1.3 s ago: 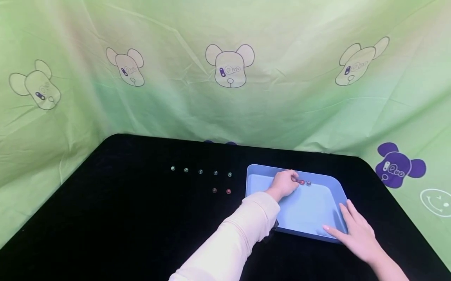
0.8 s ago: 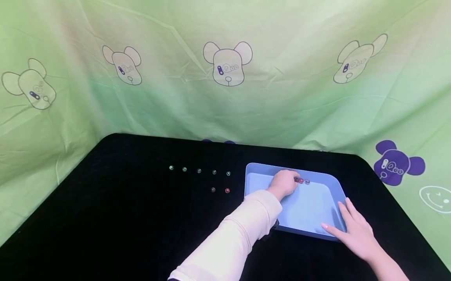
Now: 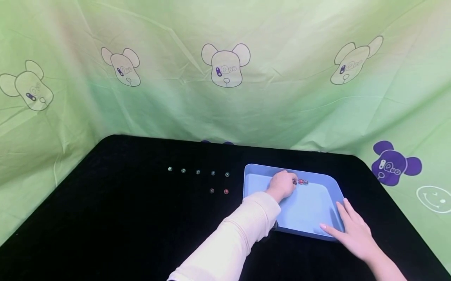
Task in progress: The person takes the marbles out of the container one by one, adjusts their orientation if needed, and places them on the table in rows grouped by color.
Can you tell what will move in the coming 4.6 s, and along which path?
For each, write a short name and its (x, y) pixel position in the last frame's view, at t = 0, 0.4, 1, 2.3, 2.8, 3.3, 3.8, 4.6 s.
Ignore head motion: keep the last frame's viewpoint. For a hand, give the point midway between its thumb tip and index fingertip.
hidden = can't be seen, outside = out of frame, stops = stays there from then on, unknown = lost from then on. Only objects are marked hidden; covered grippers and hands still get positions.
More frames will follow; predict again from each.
brownish-red glass marble: (295, 182) (294, 183) (297, 183) (280, 189) (264, 192) (230, 190) (205, 189) (195, 189)
left hand: (308, 183) (306, 183) (308, 183) (295, 189) (277, 192) (243, 191) (219, 189) (208, 187)

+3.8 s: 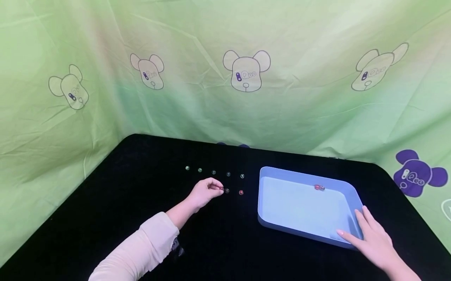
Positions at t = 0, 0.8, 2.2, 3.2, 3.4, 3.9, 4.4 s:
brownish-red glass marble: (222, 189) (211, 188) hidden (212, 188) stops
left hand: (235, 190) (224, 187) (229, 182) (273, 185) (284, 186) (306, 188) (324, 192)

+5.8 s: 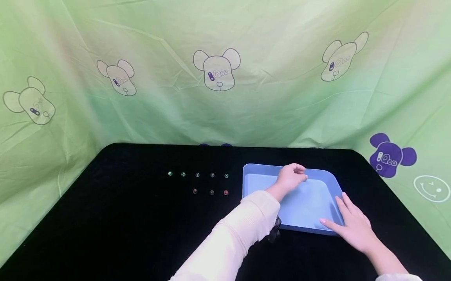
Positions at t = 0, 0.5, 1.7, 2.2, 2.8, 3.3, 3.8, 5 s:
red glass marble: (300, 179) (300, 179) (299, 178) (299, 180) (295, 181) (294, 183) (282, 194) (222, 196)
left hand: (318, 174) (312, 176) (313, 180) (311, 182) (308, 181) (308, 183) (296, 194) (234, 196)

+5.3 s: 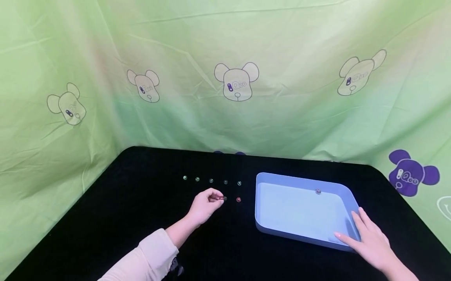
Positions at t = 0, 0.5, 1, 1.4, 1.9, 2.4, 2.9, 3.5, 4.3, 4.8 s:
red glass marble: (222, 198) (206, 196) (195, 194) stops
left hand: (235, 199) (219, 196) (209, 194) (208, 193) (207, 194) (207, 195) (207, 195) (204, 193) (230, 202) (255, 207)

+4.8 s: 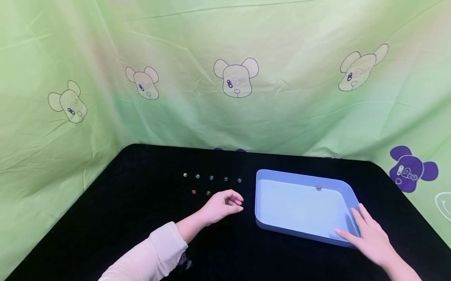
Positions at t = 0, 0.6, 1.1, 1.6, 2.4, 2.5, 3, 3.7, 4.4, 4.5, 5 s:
left hand: (254, 204) (276, 203) (289, 200) (305, 196) (323, 189) (325, 188) (328, 186) (332, 187) (331, 187) (330, 186) (334, 188)

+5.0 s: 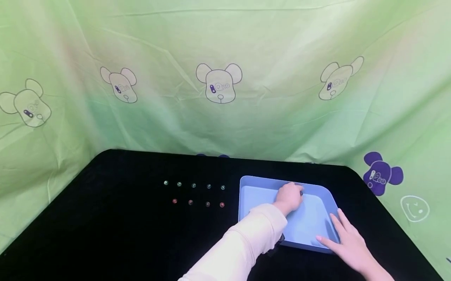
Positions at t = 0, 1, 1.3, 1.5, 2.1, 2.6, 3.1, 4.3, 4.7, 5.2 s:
gray glass marble: (301, 194) (303, 197) (301, 197) (298, 196) (303, 199) (289, 194) (266, 192) (207, 194) (185, 196) (170, 195)
left hand: (315, 193) (315, 199) (313, 197) (310, 197) (313, 200) (301, 195) (278, 193) (220, 193) (197, 195) (183, 195)

